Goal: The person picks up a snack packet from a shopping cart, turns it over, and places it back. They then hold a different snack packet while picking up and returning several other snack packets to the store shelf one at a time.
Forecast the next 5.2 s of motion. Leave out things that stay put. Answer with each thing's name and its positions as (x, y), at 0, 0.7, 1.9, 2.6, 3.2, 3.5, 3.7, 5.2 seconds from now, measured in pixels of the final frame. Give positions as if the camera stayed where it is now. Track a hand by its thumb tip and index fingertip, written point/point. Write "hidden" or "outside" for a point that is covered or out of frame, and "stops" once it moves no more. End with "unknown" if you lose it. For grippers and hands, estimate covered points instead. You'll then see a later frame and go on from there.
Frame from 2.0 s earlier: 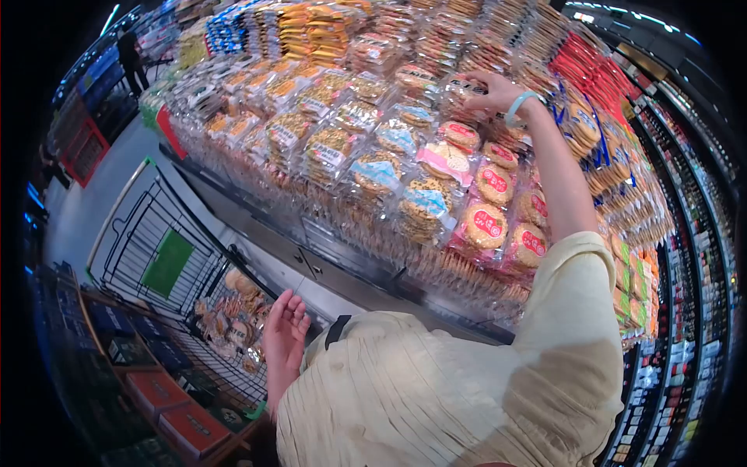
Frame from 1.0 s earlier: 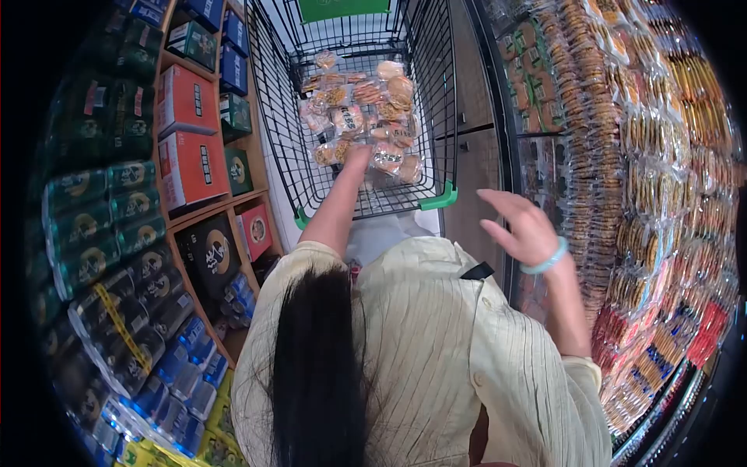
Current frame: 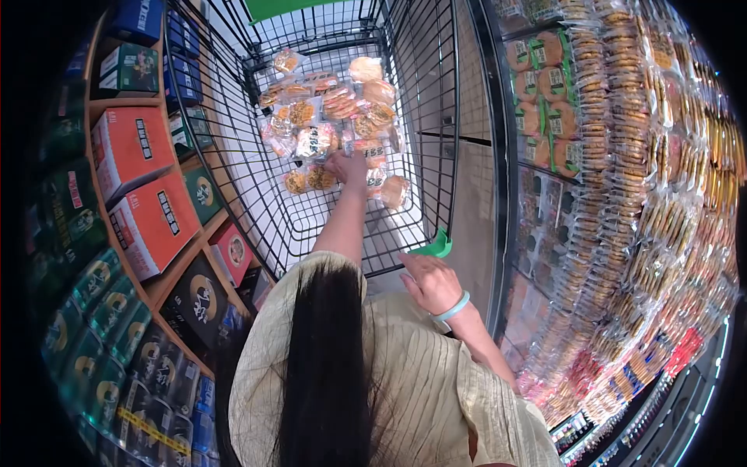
melon-seed cracker packet with black lettering: (371, 152) (377, 154) (362, 168) (501, 284) (524, 313) (596, 358) (661, 355) (661, 325)
sesame cracker packet with black lettering: hidden (377, 178) hidden (548, 294) (568, 321) (557, 309) (558, 319) (520, 309)
left hand: (360, 151)/(349, 154) (366, 142)/(355, 149) (345, 168)/(340, 162) (531, 318)/(533, 294) (559, 330)/(571, 314) (560, 311)/(565, 298) (561, 321)/(566, 309) (520, 311)/(520, 301)
right hand: (407, 278)/(405, 256) (399, 269)/(397, 249) (428, 271)/(427, 246) (515, 360)/(560, 358) (526, 371)/(578, 369) (583, 401)/(627, 398) (643, 382)/(666, 383) (650, 342)/(667, 330)

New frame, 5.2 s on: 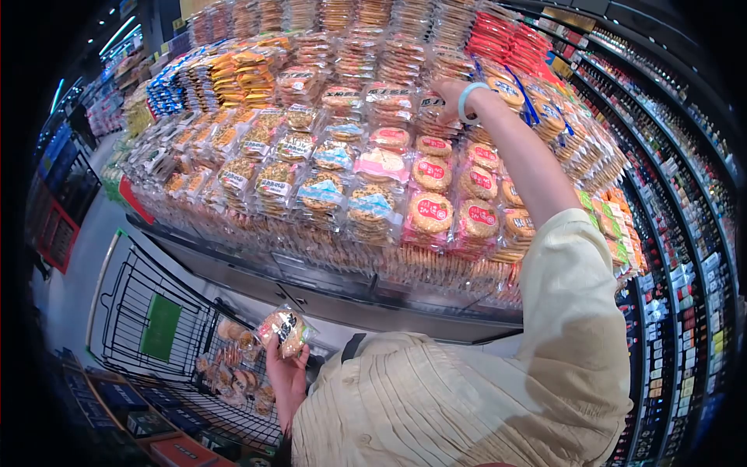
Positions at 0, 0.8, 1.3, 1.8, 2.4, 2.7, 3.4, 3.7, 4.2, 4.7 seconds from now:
sesame cracker packet with black lettering: (284, 333) (287, 325) (291, 306) (299, 301) (323, 103) (330, 73) (328, 89) (331, 87) (328, 89) (336, 89)
left hand: (272, 337)/(281, 330) (274, 332)/(282, 321) (262, 316)/(280, 293) (270, 304)/(289, 277) (288, 316)/(302, 295) (267, 355)/(273, 340) (271, 360)/(275, 349) (277, 360)/(281, 349) (281, 363)/(285, 353) (284, 363)/(286, 354)
right hand: (443, 120)/(435, 92) (440, 116)/(435, 94) (328, 296)/(281, 255) (330, 318)/(284, 270) (327, 130)/(331, 83) (324, 94)/(339, 55) (331, 110)/(345, 88) (332, 102)/(340, 77) (333, 102)/(340, 84) (350, 79)/(357, 63)

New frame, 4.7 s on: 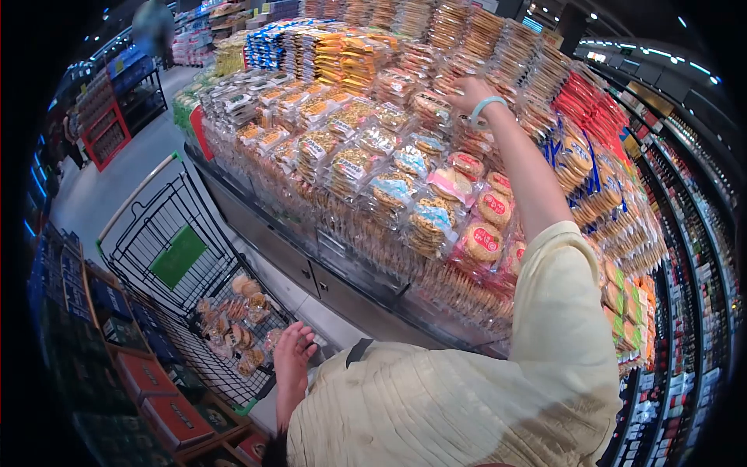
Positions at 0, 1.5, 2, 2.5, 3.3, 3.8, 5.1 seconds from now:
melon-seed cracker packet with black lettering: hidden (277, 342) (277, 342) (275, 329) (272, 326) (278, 330) (289, 286)
left hand: (294, 331)/(299, 324) (253, 350)/(257, 350) (277, 345)/(272, 351) (278, 336)/(271, 336) (286, 333)/(280, 325) (279, 331)/(273, 328) (272, 277)/(282, 271)
right hand: (447, 98)/(456, 86) (288, 314)/(275, 297) (298, 343)/(293, 329) (302, 355)/(299, 343) (321, 357)/(317, 345) (336, 354)/(333, 341) (303, 313)/(283, 256)

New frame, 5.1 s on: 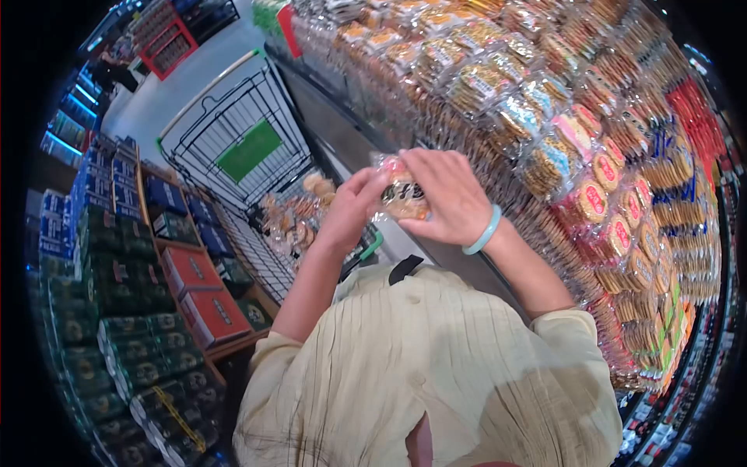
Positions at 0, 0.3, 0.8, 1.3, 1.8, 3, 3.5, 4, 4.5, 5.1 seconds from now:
melon-seed cracker packet with black lettering: (402, 190) (399, 183) (411, 128) outside outside hidden hidden (537, 8) (537, 8) hidden
melon-seed cracker packet with black lettering: hidden hidden (390, 177) (361, 205) (337, 209) (343, 187) (347, 167) (401, 109) (520, 23) (550, 4)
left hand: (381, 177)/(390, 173) (366, 172)/(383, 170) (340, 159)/(371, 162) (334, 210)/(343, 204) (315, 220)/(318, 212) (326, 205)/(326, 188) (333, 183)/(313, 152) (345, 162)/(341, 139) (328, 195)/(329, 183) (321, 205)/(322, 197)
right hand: (410, 222)/(405, 156) (406, 214)/(405, 147) (415, 164)/(422, 96) (537, 2)/outside (515, 10)/outside (484, 1)/outside (375, 188)/(345, 130) (415, 134)/(408, 81) (517, 42)/(533, 14) (545, 15)/(565, 1)

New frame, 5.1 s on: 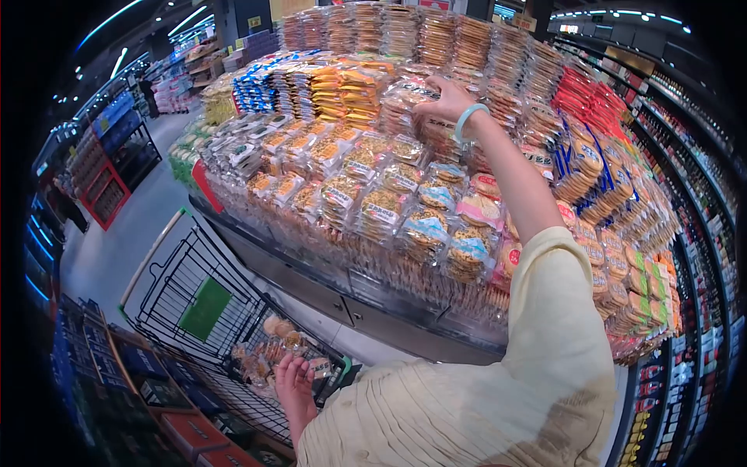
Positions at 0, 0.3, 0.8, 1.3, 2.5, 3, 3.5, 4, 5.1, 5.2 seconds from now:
melon-seed cracker packet with black lettering: (417, 92) (409, 94) (401, 91) stops
sesame cracker packet with black lettering: hidden hidden hidden hidden (300, 373) (307, 370) (311, 364) (332, 366) (353, 340) (368, 336)
left hand: (291, 364)/(288, 355) (290, 369)/(290, 361) (292, 369)/(293, 362) (299, 367)/(299, 361) (334, 400)/(325, 397) (317, 383)/(308, 384) (321, 363)/(315, 361) (329, 372)/(323, 374) (334, 352)/(339, 338) (347, 346)/(352, 333)
right hand: (415, 109)/(430, 80) (411, 109)/(422, 80) (395, 106)/(407, 83) (399, 98)/(406, 80) (332, 353)/(342, 346) (331, 353)/(341, 347) (338, 357)/(343, 351) (333, 356)/(342, 354) (377, 366)/(355, 317) (390, 361)/(371, 312)

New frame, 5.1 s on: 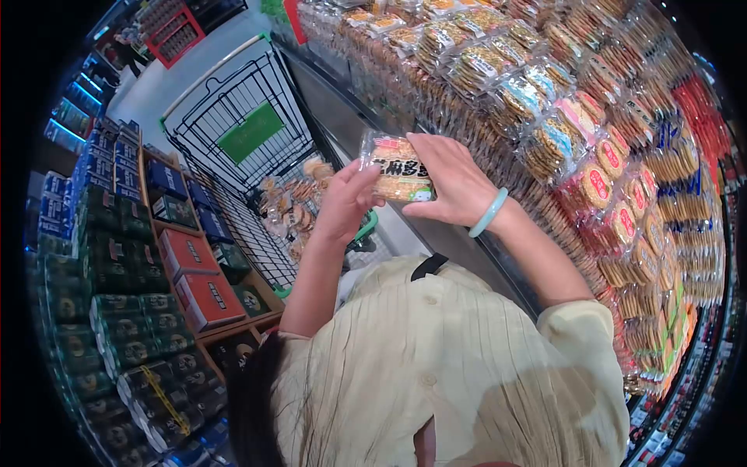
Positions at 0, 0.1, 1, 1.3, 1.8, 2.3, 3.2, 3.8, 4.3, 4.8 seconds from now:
sesame cracker packet with black lettering: (399, 168) (418, 170) (583, 36) (571, 31) (568, 30) (566, 32) hidden hidden hidden hidden
left hand: (374, 168)/(384, 160) (391, 167)/(402, 160) (369, 231)/(374, 228) (372, 235)/(377, 231) (391, 235)/(395, 232) (393, 240)/(394, 235) (297, 224)/(297, 230) (311, 238)/(298, 240) (302, 233)/(293, 231) (305, 234)/(296, 235)
right hand: (412, 207)/(415, 137) (429, 207)/(435, 139) (585, 54)/(602, 42) (570, 46)/(584, 35) (565, 41)/(579, 24) (570, 36)/(575, 29) (342, 195)/(339, 160) (360, 196)/(361, 186) (360, 196)/(360, 189) (363, 190)/(361, 183)

